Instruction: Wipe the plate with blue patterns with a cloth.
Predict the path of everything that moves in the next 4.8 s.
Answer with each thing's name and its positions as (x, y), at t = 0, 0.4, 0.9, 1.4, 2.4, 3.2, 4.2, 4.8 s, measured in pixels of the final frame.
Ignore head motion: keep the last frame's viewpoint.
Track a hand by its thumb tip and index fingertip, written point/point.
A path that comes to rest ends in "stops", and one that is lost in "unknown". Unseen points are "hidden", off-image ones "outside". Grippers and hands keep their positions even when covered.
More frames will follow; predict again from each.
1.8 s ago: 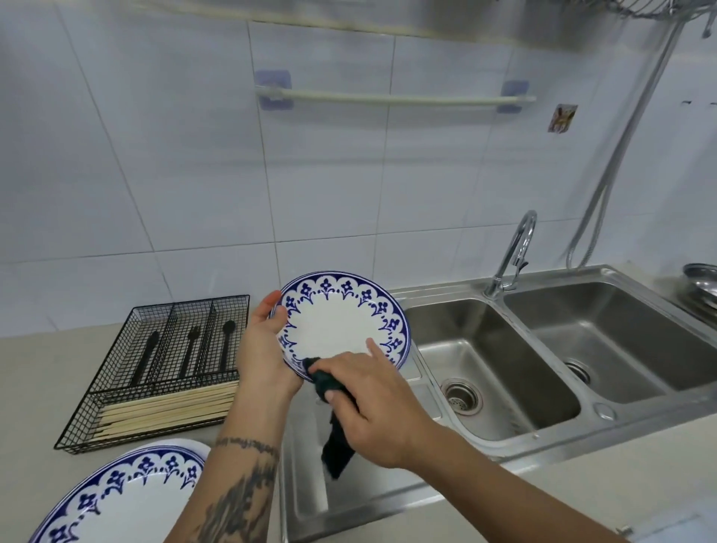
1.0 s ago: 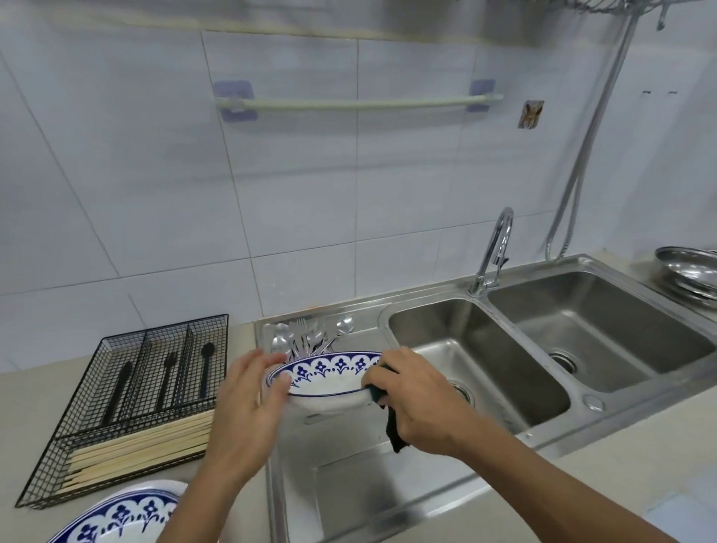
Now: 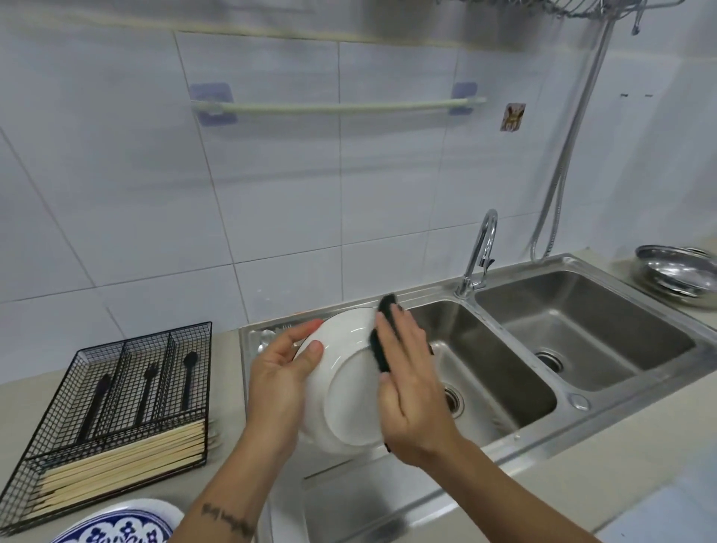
small blue-patterned plate: (356, 381) (344, 366) (355, 329) (380, 326) (338, 325) (360, 345) (321, 357) (335, 340)
dark green cloth: (384, 334) (375, 361) (389, 362) (348, 361) (366, 374) (355, 358) (360, 373) (356, 403)
left hand: (321, 345)/(324, 324) (303, 334)/(304, 312) (306, 309)/(300, 291) (327, 303)/(323, 282) (283, 304)/(277, 285) (309, 311)/(315, 282) (302, 322)/(302, 266) (290, 361)/(278, 299)
right hand: (386, 373)/(377, 313) (379, 328)/(371, 284) (405, 321)/(418, 292) (345, 355)/(332, 302) (392, 335)/(399, 306) (344, 306)/(335, 266) (357, 332)/(361, 316) (365, 404)/(345, 390)

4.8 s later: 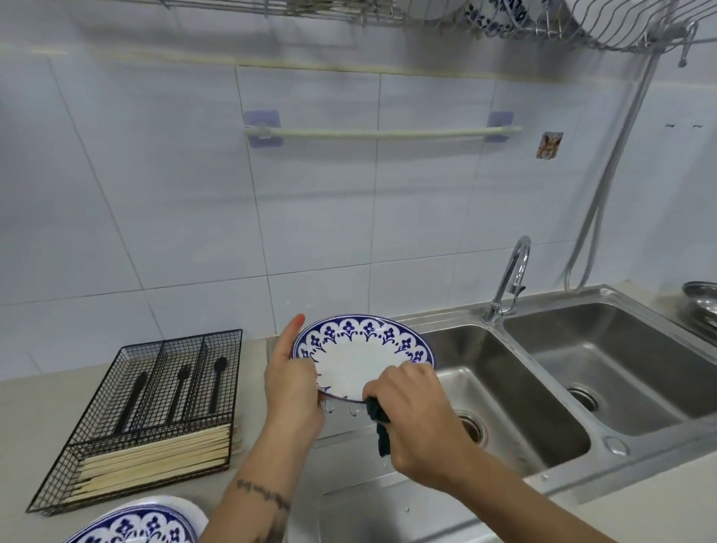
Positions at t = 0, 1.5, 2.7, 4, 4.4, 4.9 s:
small blue-patterned plate: (362, 356) (241, 472) outside outside outside outside
stack of larger patterned and white plates: (140, 525) (140, 525) (140, 525) outside outside outside
dark green cloth: (380, 421) (282, 469) (284, 502) (315, 500) stops
left hand: (317, 373)/(310, 312) (170, 469)/(160, 431) outside outside outside outside
right hand: (389, 423)/(370, 407) (302, 466)/(263, 466) (258, 514)/(233, 491) (192, 526)/(202, 502) (159, 449)/(165, 428) outside/(9, 391)

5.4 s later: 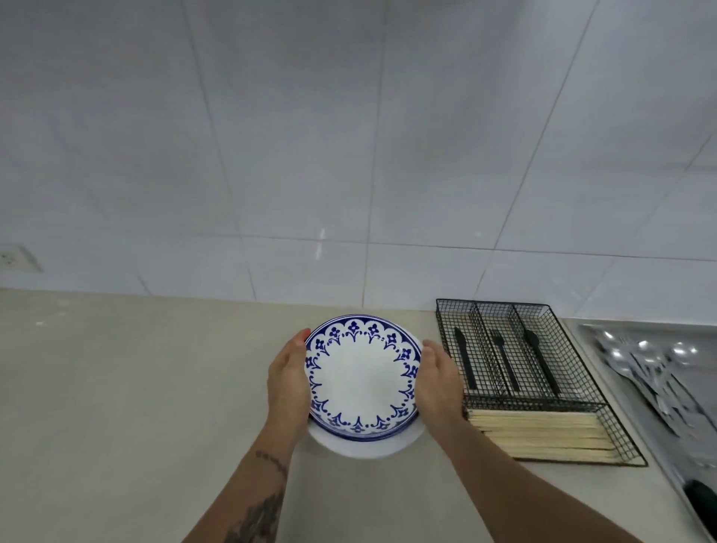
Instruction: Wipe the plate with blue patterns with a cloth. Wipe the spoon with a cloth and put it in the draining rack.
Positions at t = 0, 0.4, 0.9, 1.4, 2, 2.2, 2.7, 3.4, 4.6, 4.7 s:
small blue-patterned plate: (363, 375) (364, 357) (368, 336) stops
stack of larger patterned and white plates: (364, 443) (364, 410) (370, 387) (373, 374) stops
dark green cloth: (704, 504) (704, 504) (704, 504) (704, 504) (704, 504) (704, 504) (706, 532) outside outside outside
metal spoon: (630, 373) (630, 373) (630, 373) (630, 373) (630, 373) (630, 373) (630, 373) (634, 370) (694, 426) (691, 421)
left hand: (303, 341)/(315, 330) (315, 328)/(323, 320) (322, 313)/(326, 305) (358, 331)/(374, 321) (627, 449)/(651, 448) (694, 479)/outside outside (656, 384)/(655, 389) (697, 426)/(649, 416) (710, 426)/(664, 415)
right hand: (430, 348)/(424, 338) (418, 335)/(416, 330) (405, 311)/(407, 316) (479, 365)/(468, 342) outside outside outside outside outside outside

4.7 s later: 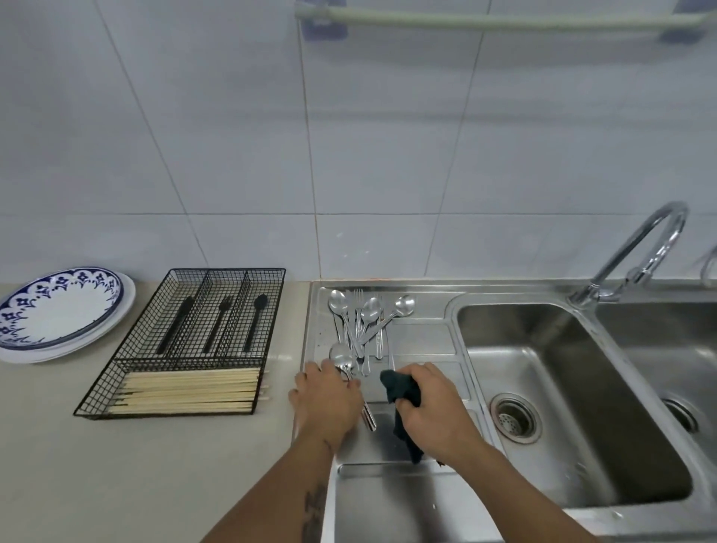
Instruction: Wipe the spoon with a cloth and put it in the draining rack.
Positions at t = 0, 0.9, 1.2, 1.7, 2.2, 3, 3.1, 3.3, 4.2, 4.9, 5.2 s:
dark green cloth: (402, 403) (358, 360) (354, 354) (333, 356) (356, 361) (431, 350) (426, 353) (410, 365) (349, 353) (333, 354) (354, 367)
metal spoon: (348, 369) (339, 372) (325, 362) (309, 365) (332, 370) (400, 341) (392, 347) (377, 345) (303, 333) (253, 312) (246, 281)
left hand: (356, 373)/(331, 366) (339, 368)/(334, 363) (320, 359)/(317, 357) (280, 373)/(303, 375) (312, 384)/(333, 383) (388, 342)/(390, 337) (380, 349)/(384, 344) (366, 342)/(363, 328) (281, 311)/(292, 328) (227, 293)/(233, 294) (236, 253)/(240, 254)
right hand: (401, 399)/(391, 381) (371, 387)/(353, 347) (369, 410)/(352, 355) (343, 396)/(326, 347) (368, 384)/(351, 332) (462, 392)/(444, 333) (454, 395)/(436, 338) (418, 385)/(409, 342) (355, 408)/(342, 338) (342, 372)/(321, 328) (355, 372)/(342, 333)

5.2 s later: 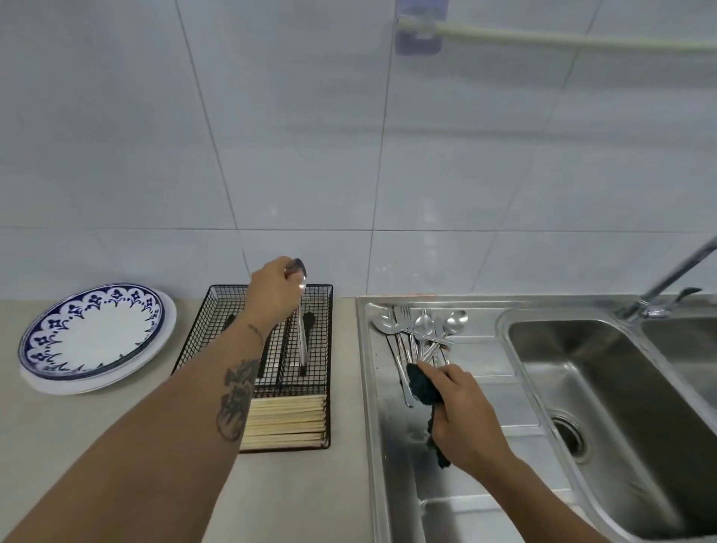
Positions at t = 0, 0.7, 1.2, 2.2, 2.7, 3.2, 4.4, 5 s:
dark green cloth: (426, 394) (462, 386) (471, 392) (473, 431) (484, 441) (484, 511) (505, 438) (490, 430)
metal spoon: (300, 300) (302, 328) stops
metal spoon: (394, 328) (397, 332) (393, 328) (424, 394) (405, 395) (393, 394) (471, 432) (450, 428)
left hand: (297, 273)/(299, 273) (377, 311)/(369, 315) (368, 322)/(369, 320) (414, 405)/(428, 409) (378, 390)/(395, 400) (392, 389)/(411, 397) (468, 445)/(484, 474) (433, 447)/(451, 451)
right hand: (436, 401)/(419, 360) (472, 392)/(458, 351) (482, 401)/(468, 358) (493, 451)/(464, 401) (505, 501)/(486, 418) (495, 505)/(479, 433) (530, 496)/(508, 416) (504, 498)/(488, 410)

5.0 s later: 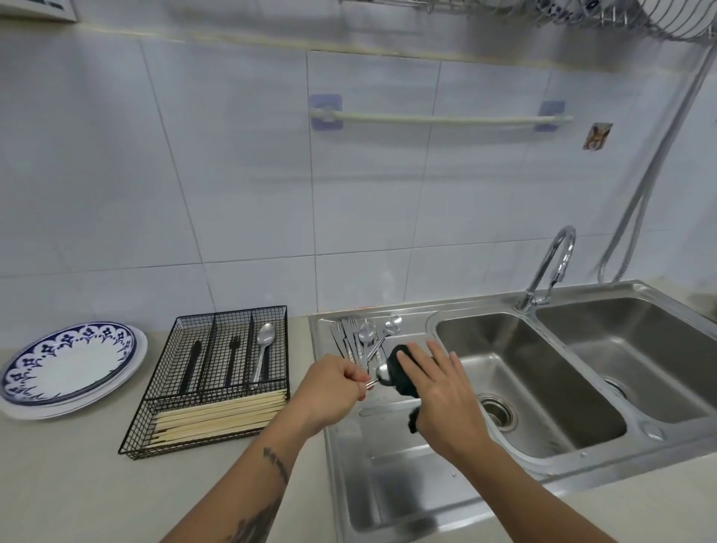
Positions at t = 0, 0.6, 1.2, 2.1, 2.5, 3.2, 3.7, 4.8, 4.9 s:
dark green cloth: (403, 374) (378, 352) (397, 357) (417, 376) (405, 357) (433, 370) (423, 381) (428, 367) (414, 381)
metal spoon: (376, 380) (287, 332) (276, 337) (276, 345) stops
metal spoon: (366, 339) (366, 339) (366, 339) (357, 344) (375, 364) (400, 377) (398, 392) (385, 364) (381, 361)
left hand: (360, 386)/(372, 385) (278, 356)/(288, 339) (272, 343)/(276, 335) (353, 370)/(352, 369) (356, 370)/(361, 371) (373, 374)/(373, 381) (378, 387)/(383, 404) (383, 367)/(376, 357) (380, 362)/(381, 351)
right hand: (418, 422)/(399, 359) (397, 358)/(372, 322) (407, 364)/(386, 334) (428, 388)/(407, 353) (416, 371)/(396, 333) (458, 394)/(433, 352) (442, 404)/(426, 353) (442, 393)/(430, 342) (431, 408)/(418, 353)

